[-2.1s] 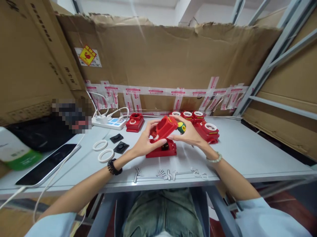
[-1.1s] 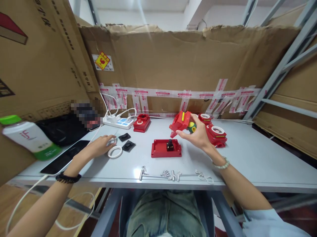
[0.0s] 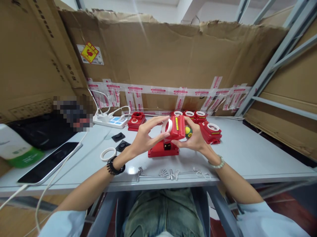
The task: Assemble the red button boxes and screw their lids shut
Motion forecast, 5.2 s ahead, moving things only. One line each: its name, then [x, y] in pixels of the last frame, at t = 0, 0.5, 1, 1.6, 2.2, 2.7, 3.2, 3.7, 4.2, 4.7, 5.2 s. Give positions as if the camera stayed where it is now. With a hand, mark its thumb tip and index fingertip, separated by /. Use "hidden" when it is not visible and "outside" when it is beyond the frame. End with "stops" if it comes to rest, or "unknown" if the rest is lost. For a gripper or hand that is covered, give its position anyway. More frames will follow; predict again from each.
left hand: [169, 134]/[170, 118] [168, 138]/[172, 119] [167, 134]/[170, 119] [166, 132]/[167, 118] [162, 126]/[165, 118] [165, 131]/[167, 120] [166, 135]/[167, 120] [165, 134]/[166, 121] [165, 135]/[165, 119] [164, 129]/[164, 122] [165, 136]/[168, 121]

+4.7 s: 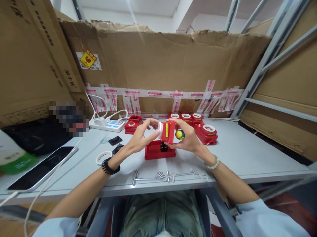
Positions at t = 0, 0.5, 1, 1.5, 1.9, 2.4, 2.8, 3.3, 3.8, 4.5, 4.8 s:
red button box lid: [167, 132] [169, 131] [170, 131] [169, 132] [168, 132] [168, 131] [169, 131] [173, 138] [171, 128] [167, 128] [169, 124]
white plastic ring: [160, 130] [162, 129] [162, 130] [161, 130] [161, 130] [161, 129] [162, 129] [167, 137] [167, 121] [173, 123] [176, 118]
green and yellow screwdriver: [180, 134] [182, 133] [182, 133] [182, 134] [181, 134] [180, 134] [181, 133] [190, 133] [188, 130] [188, 127] [189, 125]
left hand: [159, 131]/[160, 124] [161, 137]/[163, 122] [162, 139]/[164, 122] [161, 137]/[163, 123] [160, 137]/[163, 123] [160, 137]/[163, 123] [161, 136]/[164, 122] [164, 143]/[173, 131] [165, 140]/[163, 114] [158, 134]/[158, 113] [126, 140]/[124, 136]
right hand: [168, 143]/[169, 120] [168, 142]/[170, 120] [168, 143]/[171, 120] [169, 142]/[169, 120] [167, 143]/[169, 120] [168, 142]/[169, 120] [168, 142]/[170, 119] [174, 150]/[173, 122] [171, 134]/[172, 120] [170, 136]/[174, 121] [173, 128]/[178, 121]

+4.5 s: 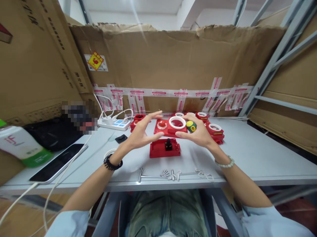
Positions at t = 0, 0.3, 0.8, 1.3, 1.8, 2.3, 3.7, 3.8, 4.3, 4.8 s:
red button box lid: [170, 127] [173, 123] [172, 123] [172, 123] [177, 119] [175, 121] stops
white plastic ring: [177, 122] [180, 117] [179, 118] [179, 118] [184, 114] [182, 116] stops
green and yellow screwdriver: [192, 126] [193, 124] [192, 124] [192, 124] [196, 121] [194, 122] stops
black square plate: [121, 139] [121, 139] [121, 138] [123, 135] [169, 138] stops
left hand: [162, 133]/[161, 112] [131, 138]/[128, 135] [123, 138]/[121, 135] [127, 136]/[125, 136] [169, 140]/[171, 139] [169, 141]/[171, 139] [169, 141]/[171, 140] [169, 140]/[171, 138] [121, 133]/[120, 131] [120, 137]/[116, 132]
right hand: [174, 135]/[178, 120] [177, 127]/[181, 120] [176, 128]/[181, 117] [177, 128]/[182, 117] [180, 123]/[187, 114] [179, 126]/[184, 115] stops

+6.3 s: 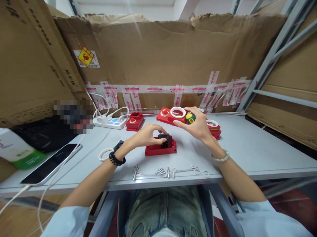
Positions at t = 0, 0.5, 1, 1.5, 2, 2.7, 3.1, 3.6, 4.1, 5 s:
red button box lid: [171, 117] [171, 117] [171, 118] [160, 131] [159, 136] [160, 140] stops
white plastic ring: [178, 112] [178, 112] [178, 113] [164, 125] [164, 132] [164, 136] stops
green and yellow screwdriver: [190, 118] [190, 118] [190, 118] [178, 129] [176, 137] [176, 137] [176, 138] [175, 138] [180, 130] [170, 143]
left hand: [165, 139]/[167, 136] [165, 140]/[167, 136] [167, 140]/[167, 136] [161, 139]/[162, 119] [162, 145]/[164, 130] [163, 149]/[165, 133] [163, 150]/[165, 133] [167, 150]/[168, 134] [168, 152]/[162, 139] [165, 151]/[163, 139]
right hand: [174, 122]/[181, 111] [174, 122]/[181, 111] [173, 123]/[181, 111] [164, 136]/[166, 122] [166, 146]/[163, 137] [169, 146]/[164, 138] [169, 146]/[163, 138] [169, 145]/[163, 138] [170, 135]/[167, 129] [164, 131]/[169, 140]

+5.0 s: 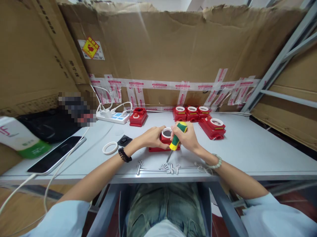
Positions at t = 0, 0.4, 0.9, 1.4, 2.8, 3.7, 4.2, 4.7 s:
green and yellow screwdriver: [176, 140] [176, 140] [178, 138] [180, 135] [194, 117] [185, 112] [179, 112] [179, 111]
small silver screw: hidden [162, 167] [161, 166] [162, 165] [172, 129] hidden hidden hidden
right hand: [170, 127]/[174, 137] [170, 127]/[174, 138] [174, 124]/[175, 135] [179, 119]/[179, 130] [199, 106]/[197, 112] [180, 101]/[184, 101] [173, 109]/[175, 92] [177, 112]/[174, 96]

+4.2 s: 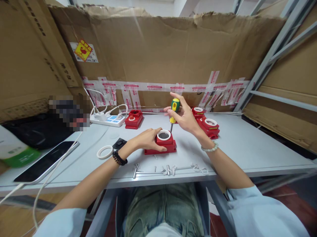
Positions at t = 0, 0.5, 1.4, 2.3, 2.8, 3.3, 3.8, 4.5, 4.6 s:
right hand: [168, 111]/[169, 94] [172, 114]/[169, 97] [170, 110]/[169, 97] [165, 112]/[167, 101] [171, 106]/[172, 99] [170, 107]/[169, 98] [172, 109]/[167, 97] [168, 110]/[169, 97] [172, 109]/[168, 94]

